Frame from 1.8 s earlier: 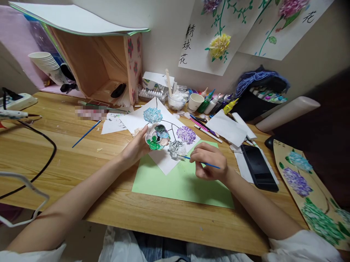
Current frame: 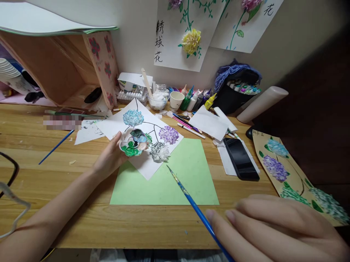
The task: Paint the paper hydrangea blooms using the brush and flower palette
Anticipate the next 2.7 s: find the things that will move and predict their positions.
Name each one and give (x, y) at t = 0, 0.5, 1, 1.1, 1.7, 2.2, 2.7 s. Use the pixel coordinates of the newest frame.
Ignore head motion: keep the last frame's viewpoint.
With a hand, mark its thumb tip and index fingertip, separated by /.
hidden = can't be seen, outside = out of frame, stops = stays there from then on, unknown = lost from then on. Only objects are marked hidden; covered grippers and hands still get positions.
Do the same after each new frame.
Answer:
flower-shaped paint palette: (133, 143) (139, 149) (143, 153) (142, 153) (137, 146) (134, 143) (134, 142)
blue paintbrush: hidden hidden (181, 151) (177, 151) (194, 147) (174, 152) (174, 152)
left hand: (123, 132)/(137, 131) (128, 136)/(145, 135) (131, 140)/(148, 138) (131, 140)/(148, 138) (126, 135)/(142, 132) (122, 131)/(139, 129) (122, 132)/(138, 129)

